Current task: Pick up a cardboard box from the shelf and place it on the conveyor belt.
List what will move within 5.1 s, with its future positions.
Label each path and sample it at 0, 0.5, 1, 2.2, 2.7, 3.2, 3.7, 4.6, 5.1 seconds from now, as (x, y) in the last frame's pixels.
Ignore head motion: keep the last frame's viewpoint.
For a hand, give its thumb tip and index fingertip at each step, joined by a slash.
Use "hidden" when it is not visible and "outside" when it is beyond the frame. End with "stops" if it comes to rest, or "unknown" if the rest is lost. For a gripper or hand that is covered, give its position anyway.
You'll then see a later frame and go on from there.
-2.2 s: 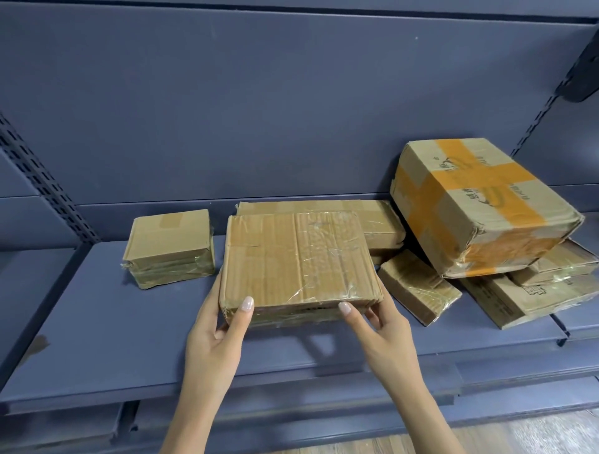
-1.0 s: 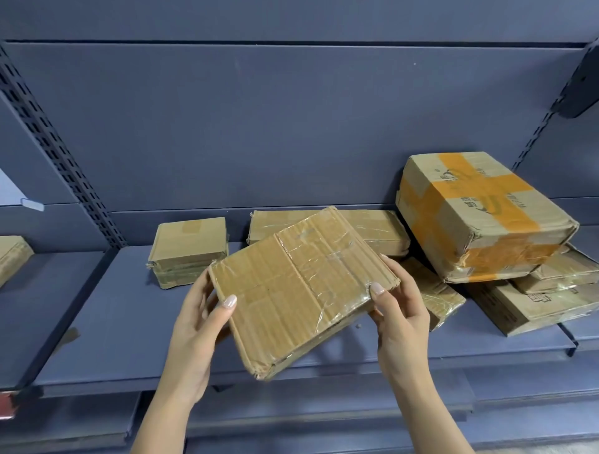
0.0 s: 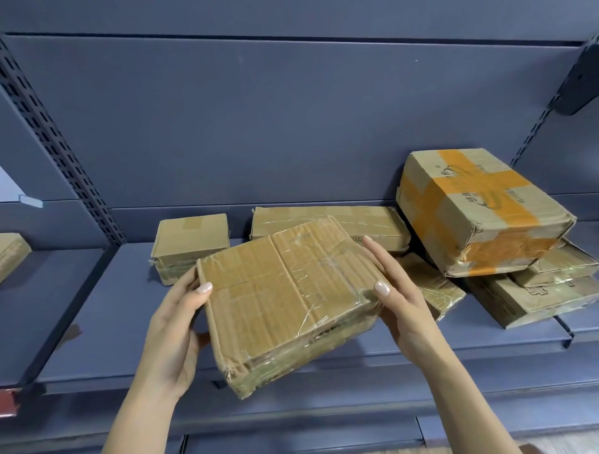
medium taped cardboard box with red-bordered sticker: (291, 302) (290, 302) (295, 296) (275, 301) (282, 286) (276, 294) (285, 310) (298, 285) (295, 283)
left hand: (206, 282)/(212, 261) (202, 276)/(207, 249) (246, 330)/(221, 249) (214, 302)/(213, 237) (221, 339)/(208, 224) (203, 296)/(212, 228) (207, 278)/(231, 254) (227, 342)/(215, 261) (229, 329)/(219, 266)
right hand: (369, 288)/(358, 238) (344, 318)/(351, 266) (346, 306)/(352, 257) (326, 354)/(352, 245) (334, 342)/(353, 241) (338, 319)/(365, 228) (349, 310)/(364, 233) (356, 304)/(365, 247) (355, 296)/(366, 243)

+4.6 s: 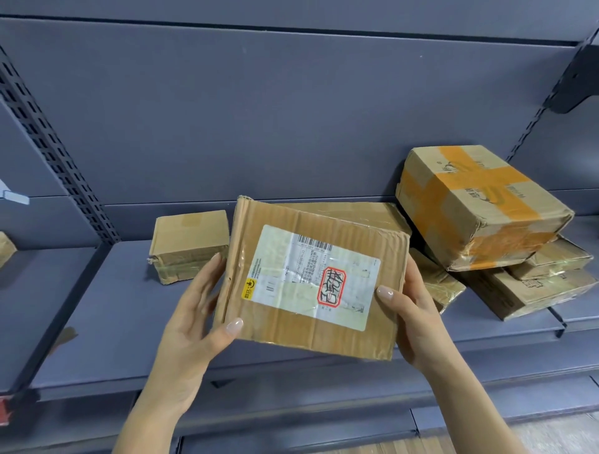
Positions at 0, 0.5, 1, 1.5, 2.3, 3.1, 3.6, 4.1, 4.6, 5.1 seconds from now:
medium taped cardboard box with red-bordered sticker: (314, 281) (311, 279) (313, 247) (310, 247) (320, 271) (330, 252) (341, 234) (322, 258) (156, 309) outside
left hand: (249, 340)/(227, 258) (250, 327)/(230, 263) (292, 298)/(214, 245) (311, 294)/(246, 242) (283, 311)/(255, 232) (286, 295)/(268, 240) (283, 298)/(254, 220) (277, 320)/(249, 254) (75, 406)/(71, 323) unknown
right hand: (375, 299)/(374, 242) (376, 290)/(376, 239) (365, 285)/(390, 245) (351, 302)/(389, 254) (364, 302)/(366, 232) (376, 293)/(385, 238) (406, 283)/(409, 210) (381, 296)/(383, 230) (230, 322)/(222, 252) outside

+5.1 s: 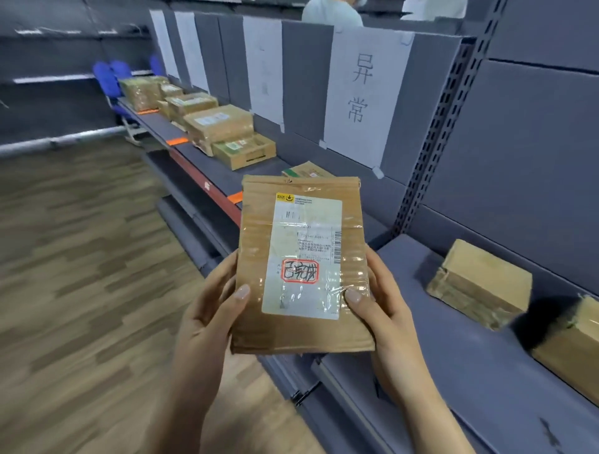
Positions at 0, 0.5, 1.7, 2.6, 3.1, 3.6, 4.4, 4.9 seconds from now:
medium taped cardboard box with red-bordered sticker: (302, 265) (187, 224) (146, 152) (182, 116) (186, 110) (202, 115) (230, 136) (230, 141)
left hand: (252, 298)/(248, 252) (144, 254)/(149, 223) (118, 168)/(119, 153) (169, 126)/(178, 121) (179, 120)/(191, 111) (194, 122)/(206, 115) (224, 142)/(233, 131) (226, 149)/(232, 136)
right hand: (347, 295)/(355, 246) (228, 246)/(243, 209) (176, 171)/(184, 152) (193, 130)/(214, 124) (196, 128)/(215, 123) (216, 134)/(229, 131) (243, 154)/(256, 152) (245, 161)/(253, 155)

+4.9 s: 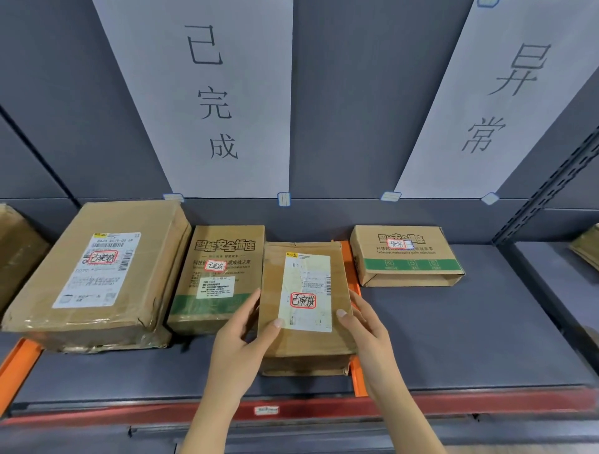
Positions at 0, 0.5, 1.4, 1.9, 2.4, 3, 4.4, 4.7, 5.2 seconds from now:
medium taped cardboard box with red-bordered sticker: (305, 306) (305, 310) (306, 301) (306, 276) (305, 267) (305, 269) hidden hidden hidden
left hand: (282, 320)/(264, 284) (275, 325)/(258, 287) (298, 364)/(285, 322) (300, 324)/(288, 293) (302, 314)/(288, 286) (334, 330)/(325, 294) outside outside outside
right hand: (337, 310)/(342, 288) (340, 315)/(353, 278) (324, 355)/(327, 314) (322, 319)/(323, 281) (319, 311)/(321, 272) (379, 337)/(406, 292) outside outside outside

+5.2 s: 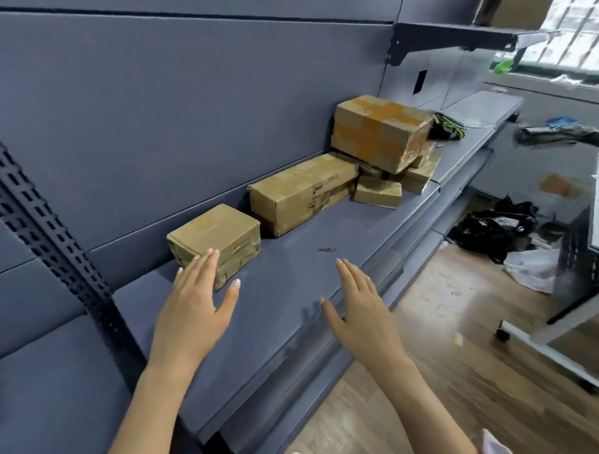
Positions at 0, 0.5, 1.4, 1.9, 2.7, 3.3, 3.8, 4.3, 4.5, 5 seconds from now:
small square cardboard box with blue-bordered sticker: (215, 244) (215, 244) (215, 244) (216, 248) (224, 239) (246, 246) (245, 248) (249, 240) stops
left hand: (236, 281)/(216, 247) (220, 257)/(191, 236) (214, 251)/(201, 242) (215, 250)/(202, 238) (216, 231)/(175, 221) (247, 236)/(199, 222) (237, 211)/(189, 198) (274, 216)/(209, 196) (275, 231)/(222, 193) (253, 221)/(211, 200)
right hand: (322, 293)/(339, 254) (293, 248)/(298, 216) (251, 225)/(249, 214) (246, 225)/(239, 219) (267, 216)/(255, 203) (271, 205)/(254, 181) (275, 220)/(263, 186) (285, 217)/(262, 180) (290, 230)/(261, 186) (290, 245)/(269, 191)

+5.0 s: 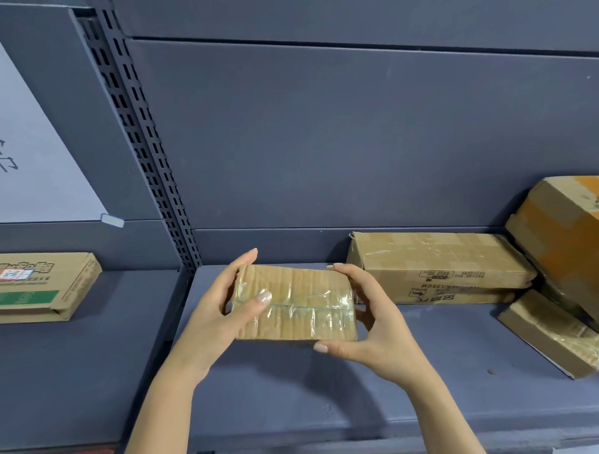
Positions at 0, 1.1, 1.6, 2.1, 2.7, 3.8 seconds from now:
small square cardboard box with blue-bordered sticker: (295, 302) (301, 289) (302, 287) (314, 271) (300, 276) (325, 259)
left hand: (268, 300)/(261, 246) (282, 302)/(270, 271) (285, 306)/(269, 266) (281, 288)/(271, 270) (258, 286)/(254, 272) (308, 306)/(280, 257)
right hand: (313, 347)/(330, 267) (337, 309)/(348, 246) (322, 313)/(338, 266) (323, 314)/(351, 268) (371, 282)/(373, 239) (362, 278)/(368, 255)

